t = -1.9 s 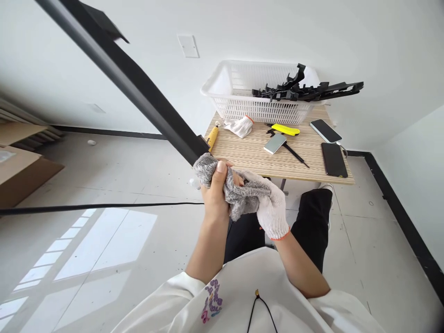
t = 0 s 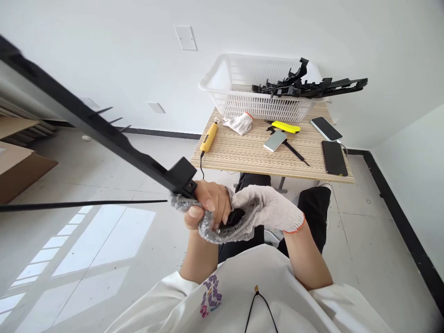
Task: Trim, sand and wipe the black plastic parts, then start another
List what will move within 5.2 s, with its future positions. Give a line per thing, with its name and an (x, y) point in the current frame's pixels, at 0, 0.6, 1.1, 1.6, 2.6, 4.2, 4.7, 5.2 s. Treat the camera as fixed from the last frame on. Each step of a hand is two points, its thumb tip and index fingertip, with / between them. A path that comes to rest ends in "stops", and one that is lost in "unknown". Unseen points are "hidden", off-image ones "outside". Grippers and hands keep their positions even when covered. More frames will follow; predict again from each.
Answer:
long black plastic trim part: hidden (115, 121) hidden hidden (155, 99) (247, 32) (249, 6) outside
grey cloth: (229, 228) (231, 225) (231, 218) (234, 220) (227, 210) (230, 106) (212, 153) (241, 157)
left hand: (201, 206)/(218, 215) (204, 206)/(222, 216) (204, 207)/(223, 216) (215, 207)/(234, 214) (184, 143)/(199, 160) (223, 142)/(217, 144) (217, 135)/(226, 136) (254, 157)/(253, 146)
right hand: (239, 229)/(235, 205) (237, 220)/(235, 207) (237, 215)/(237, 206) (238, 214)/(240, 206) (266, 225)/(266, 223) outside/(254, 55) outside outside

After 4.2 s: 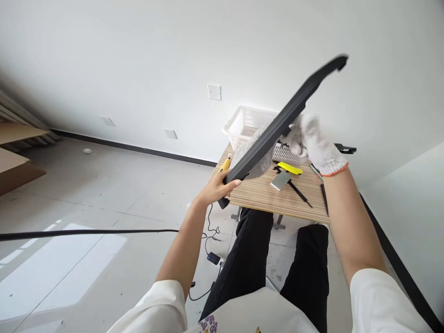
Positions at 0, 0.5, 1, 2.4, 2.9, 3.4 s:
long black plastic trim part: (281, 125) (287, 118) (257, 94) (256, 125) (256, 124) (241, 126)
grey cloth: (255, 159) (236, 196) (250, 193) (256, 187) stops
left hand: (244, 185)/(237, 185) (241, 180)/(245, 178) (262, 194)/(260, 183) (265, 181)/(265, 175) (253, 142)/(254, 143) (226, 134)/(228, 132)
right hand: (298, 108)/(281, 133) (321, 59)/(340, 71) (253, 72)/(256, 87) (285, 150)/(275, 146) (337, 147)/(330, 142) (339, 151)/(332, 148)

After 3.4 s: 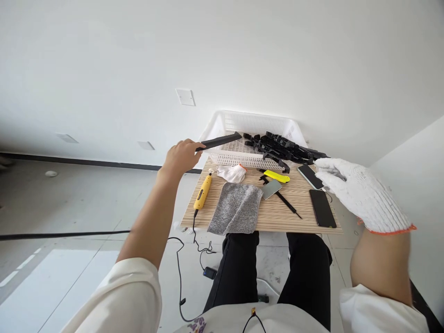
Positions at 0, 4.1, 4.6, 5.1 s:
left hand: (199, 151)/(203, 147) (275, 144)/(271, 144) unknown
right hand: (321, 171)/(314, 163) (310, 137)/(303, 133) (315, 140)/(307, 136) (317, 142)/(310, 136)

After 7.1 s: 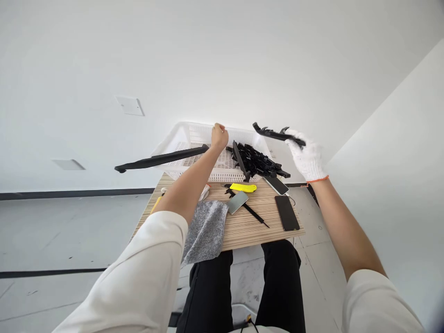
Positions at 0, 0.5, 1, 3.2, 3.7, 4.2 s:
long black plastic trim part: (279, 135) (302, 96) (194, 148) (208, 238) (206, 238) (210, 235)
grey-green sanding block: (237, 202) (237, 202) (237, 202) (248, 200) (262, 200) hidden
left hand: (225, 131)/(225, 128) (223, 119)/(204, 77) (199, 251)/(196, 256) (212, 281)/(219, 286) stops

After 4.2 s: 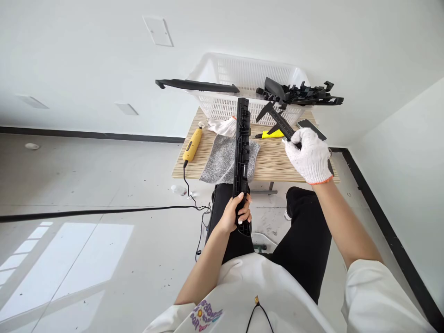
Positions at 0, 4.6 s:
long black plastic trim part: (242, 159) (261, 182)
black caliper: (286, 129) (267, 132)
left hand: (245, 192)/(250, 202) (118, 180)/(107, 184)
right hand: (289, 143)/(294, 143) (250, 157)/(255, 163)

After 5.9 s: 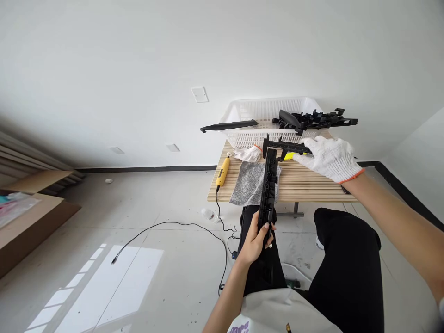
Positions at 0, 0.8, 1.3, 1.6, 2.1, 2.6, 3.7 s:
right hand: (293, 156)/(305, 144) (295, 156)/(313, 154) (302, 157)/(310, 157) (304, 159)/(299, 152) (304, 156)/(304, 157) (298, 157)/(306, 156) (297, 156)/(307, 156)

